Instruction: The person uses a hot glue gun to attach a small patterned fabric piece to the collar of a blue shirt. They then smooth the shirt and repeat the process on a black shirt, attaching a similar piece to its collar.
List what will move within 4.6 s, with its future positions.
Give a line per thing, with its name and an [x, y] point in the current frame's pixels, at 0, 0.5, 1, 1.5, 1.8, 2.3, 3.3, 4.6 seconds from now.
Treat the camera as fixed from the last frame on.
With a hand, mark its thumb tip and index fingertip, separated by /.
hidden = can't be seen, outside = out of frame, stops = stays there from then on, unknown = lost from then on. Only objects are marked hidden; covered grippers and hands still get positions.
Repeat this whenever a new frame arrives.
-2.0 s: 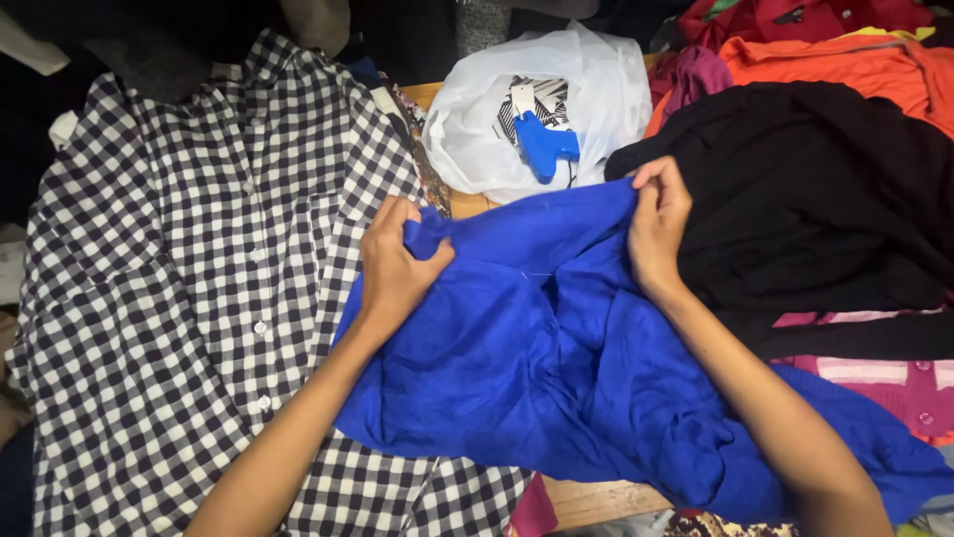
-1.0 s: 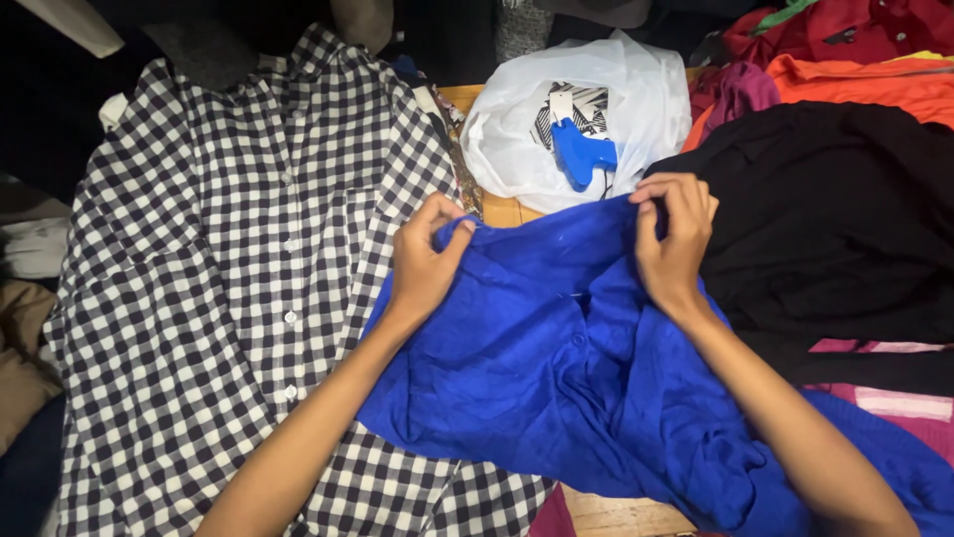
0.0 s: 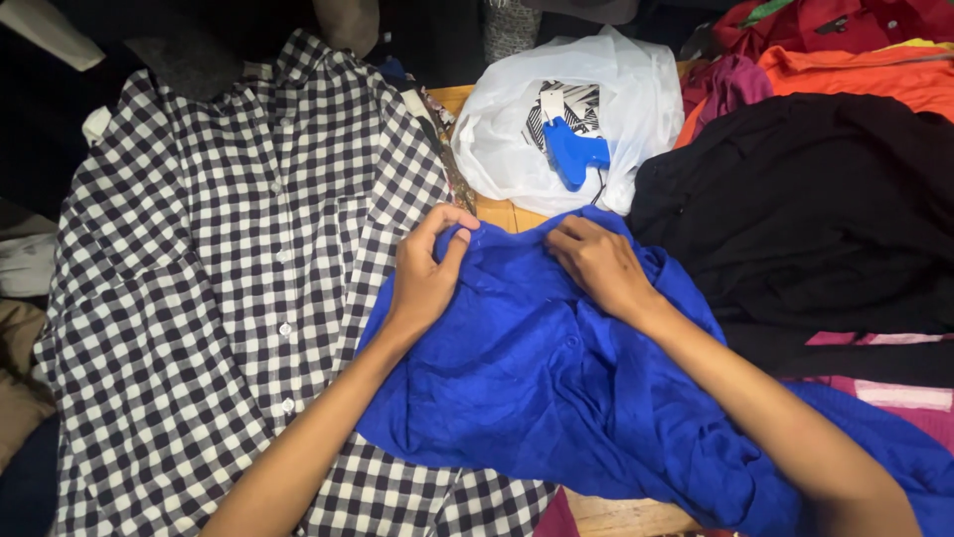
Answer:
striped tag with white back: [552, 103] [552, 103] [552, 103] [552, 103] [552, 103] [550, 108] [608, 123] [574, 133]
left hand: [465, 230]/[474, 225] [505, 255]/[509, 238] [509, 274]/[494, 215] [508, 273]/[502, 222] [474, 237]/[467, 207] [439, 232]/[457, 230] [449, 227]/[463, 221] [457, 226]/[471, 223]
right hand: [555, 246]/[549, 250] [539, 246]/[535, 244] [516, 269]/[516, 271] [517, 265]/[523, 271] [569, 164]/[577, 169] [544, 106]/[539, 108] [621, 134]/[611, 129] [551, 138]/[533, 129]

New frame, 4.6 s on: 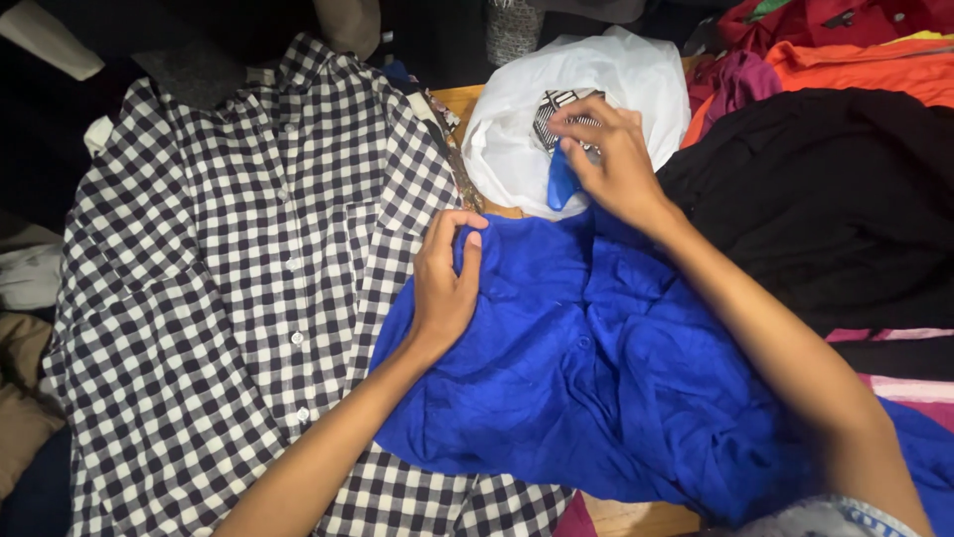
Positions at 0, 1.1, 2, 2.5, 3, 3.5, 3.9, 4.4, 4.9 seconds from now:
blue tagging gun: [562, 176] [575, 177] [581, 156] [618, 268] [602, 283] [602, 290] [603, 291] [604, 290] [620, 282]
striped tag with white back: [584, 134] [512, 254] [510, 260] [502, 253] [516, 247] [532, 253] [534, 257] [551, 277] [565, 267]
left hand: [470, 232]/[484, 228] [497, 250]/[500, 233] [517, 268]/[522, 240] [511, 253]/[514, 233] [519, 251]/[525, 232] [526, 255]/[535, 237] [532, 261]/[540, 245] [549, 278]/[544, 254] [478, 268]/[480, 206]
right hand: [561, 140]/[543, 131] [578, 198]/[584, 165] [580, 178]/[595, 131] [619, 232]/[580, 262] [600, 268]/[557, 283] [592, 288]/[557, 291] [595, 289]/[559, 290] [587, 294]/[562, 295] [602, 277]/[571, 295]

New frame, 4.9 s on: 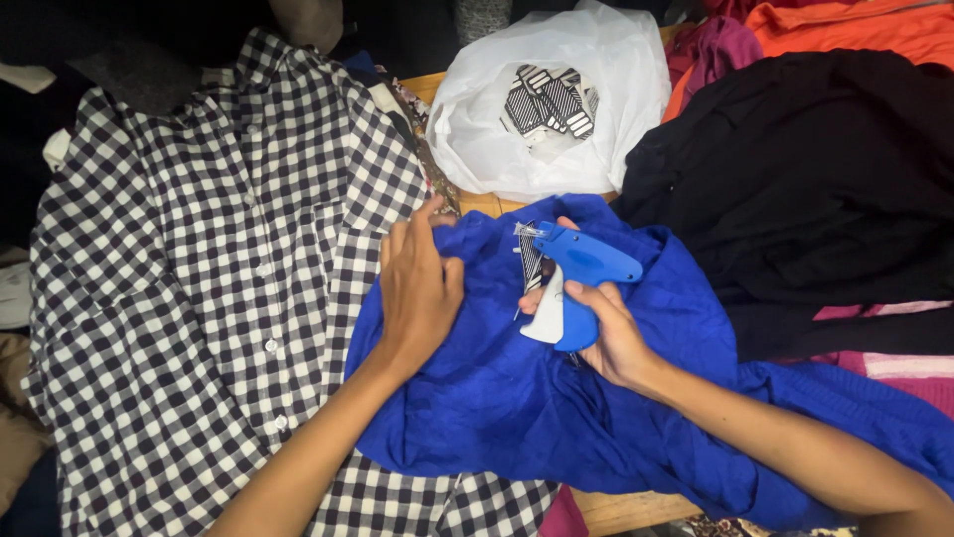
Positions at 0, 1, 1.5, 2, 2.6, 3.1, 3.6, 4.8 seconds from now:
blue tagging gun: [578, 279] [578, 281] [563, 290] [560, 294] [561, 296] [558, 300] stops
striped tag with white back: [529, 263] [528, 265] [510, 281] [507, 286] [507, 292] [509, 304] [509, 321] [510, 319]
left hand: [446, 266]/[441, 202] [451, 233]/[467, 245] [473, 243]/[483, 250] [478, 250]/[492, 247] [480, 258]/[490, 247] [494, 271]/[492, 253] [503, 282]/[498, 270] [501, 278]/[502, 273]
right hand: [568, 271]/[539, 290] [567, 272]/[531, 288] [555, 289]/[524, 293] [552, 290]/[520, 287] [553, 299]/[516, 292] [555, 298]/[514, 303] [551, 290]/[519, 317] [537, 286]/[532, 305]

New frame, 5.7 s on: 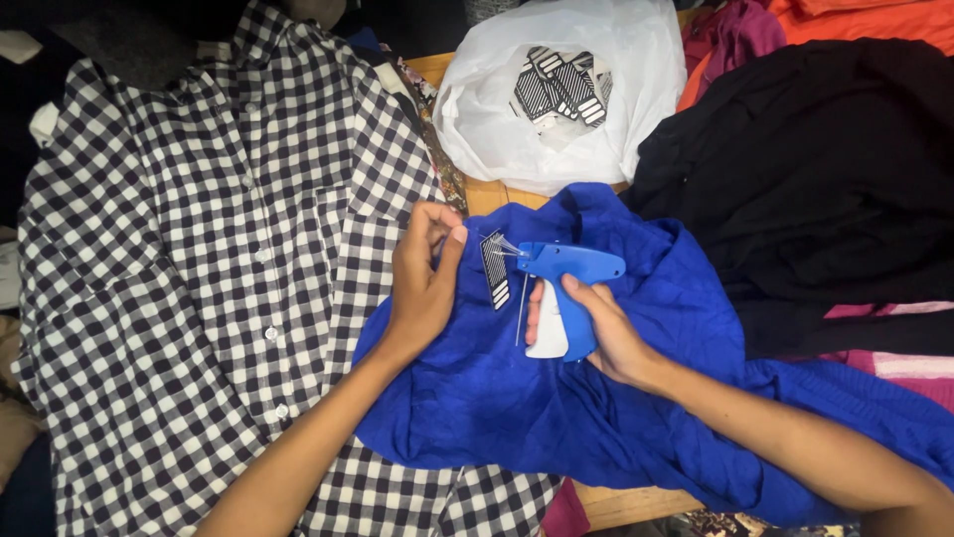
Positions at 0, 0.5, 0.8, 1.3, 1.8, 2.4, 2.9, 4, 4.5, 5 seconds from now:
blue buttoned shirt: [558, 379] [559, 380] [561, 380] [561, 377] [566, 356] [568, 342] [567, 345] [570, 346] [572, 357] [577, 367]
blue tagging gun: [566, 289] [562, 292] [566, 292] [569, 279] [501, 77] [533, 119] [552, 118] stops
striped tag with white back: [495, 270] [493, 269] [471, 237] [476, 238] [468, 239] [474, 237] [476, 237] [486, 236] [486, 247] [505, 282]
left hand: [457, 225]/[455, 226] [449, 223]/[452, 225] [419, 214]/[424, 217] [430, 215]/[425, 214] [429, 222]/[426, 219] [434, 225]/[431, 217] [437, 226]/[430, 218] [469, 238]/[446, 199] [442, 305]/[450, 248] [469, 335]/[467, 294]
right hand: [548, 270]/[538, 294] [540, 273]/[515, 299] [554, 273]/[520, 295] [561, 263]/[531, 278] [509, 105]/[508, 32] [554, 137]/[536, 87] [547, 200]/[535, 202] [592, 207]/[618, 194] [585, 234]/[577, 226] [602, 216]/[571, 183]

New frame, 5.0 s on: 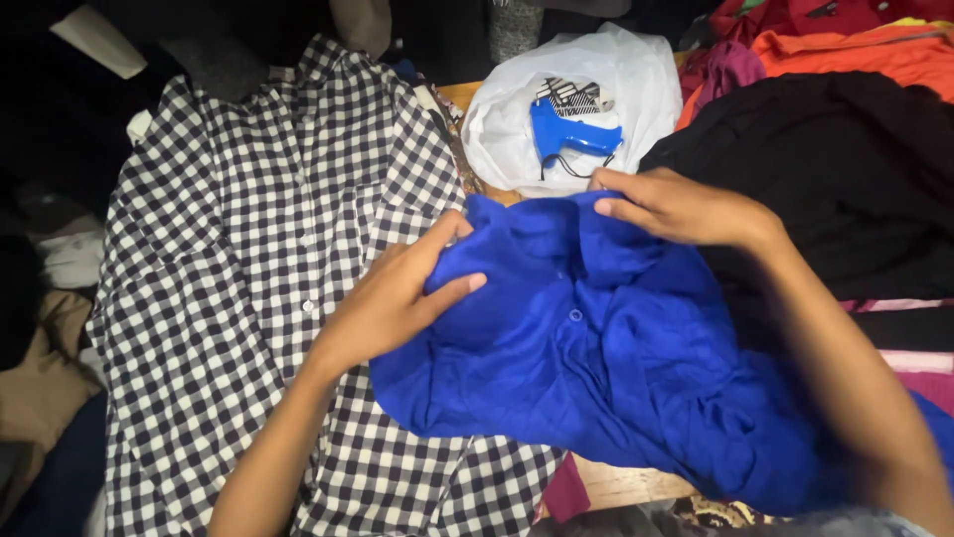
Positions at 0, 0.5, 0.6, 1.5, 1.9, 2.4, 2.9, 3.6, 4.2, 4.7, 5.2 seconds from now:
blue buttoned shirt: [578, 336] [622, 387] [623, 392] [380, 424] outside [171, 382] [149, 304] [300, 259] [251, 217] [301, 225] [318, 231]
striped tag with white back: [518, 270] [532, 300] [537, 309] hidden hidden hidden hidden hidden hidden hidden hidden
left hand: [486, 292]/[487, 257] [510, 446]/[517, 357] [510, 438]/[528, 374] [285, 392]/[276, 349] outside outside outside [106, 173]/[84, 116] [32, 102]/[8, 74] [182, 146]/[131, 81] [196, 143]/[169, 111]
right hand: [604, 212]/[578, 186] [643, 374]/[609, 299] [641, 375]/[605, 318] [451, 347]/[414, 364] [273, 381]/[216, 428] [387, 205]/[398, 230] [411, 61]/[428, 61] [424, 64]/[425, 60] [394, 21]/outside [394, 61]/[389, 34] [398, 81]/[410, 79]

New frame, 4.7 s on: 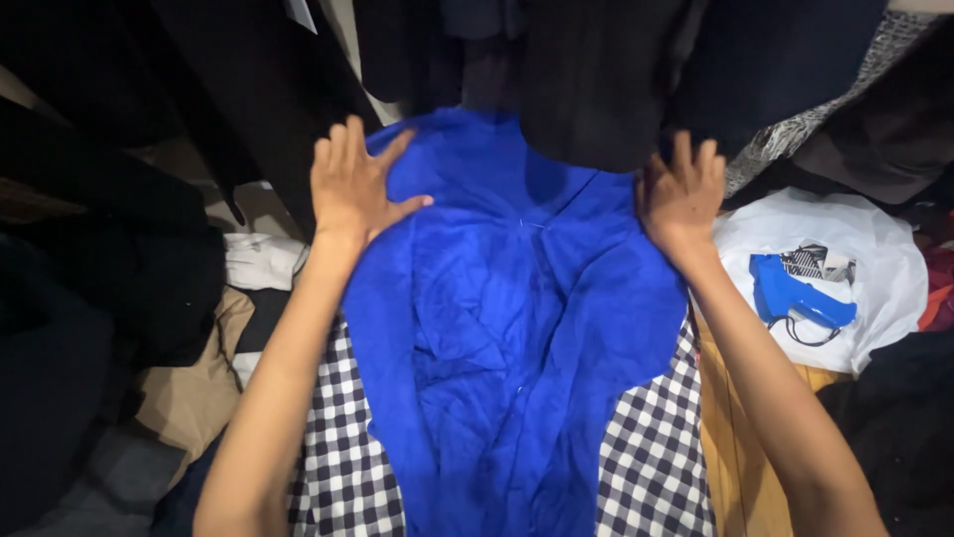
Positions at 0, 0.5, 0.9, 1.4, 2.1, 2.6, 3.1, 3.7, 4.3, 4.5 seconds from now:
blue buttoned shirt: [504, 306] [508, 311] [498, 349] [496, 405] [503, 459] [489, 430] [485, 454] [494, 475] outside outside
left hand: [428, 205]/[408, 137] [439, 205]/[414, 164] [411, 291]/[373, 222] [430, 486]/[353, 418] [379, 519]/outside outside/[385, 525] [385, 495]/[375, 455] [262, 525]/[265, 495] outside/[224, 534] [506, 520]/[453, 410]
right hand: [643, 175]/[652, 152] [630, 190]/[635, 188] [569, 350]/[560, 335] [530, 502]/[499, 472] [690, 518]/[677, 481] outside/[595, 525] [563, 536]/[544, 464] outside [824, 491]/[801, 402] [647, 456]/[614, 415]

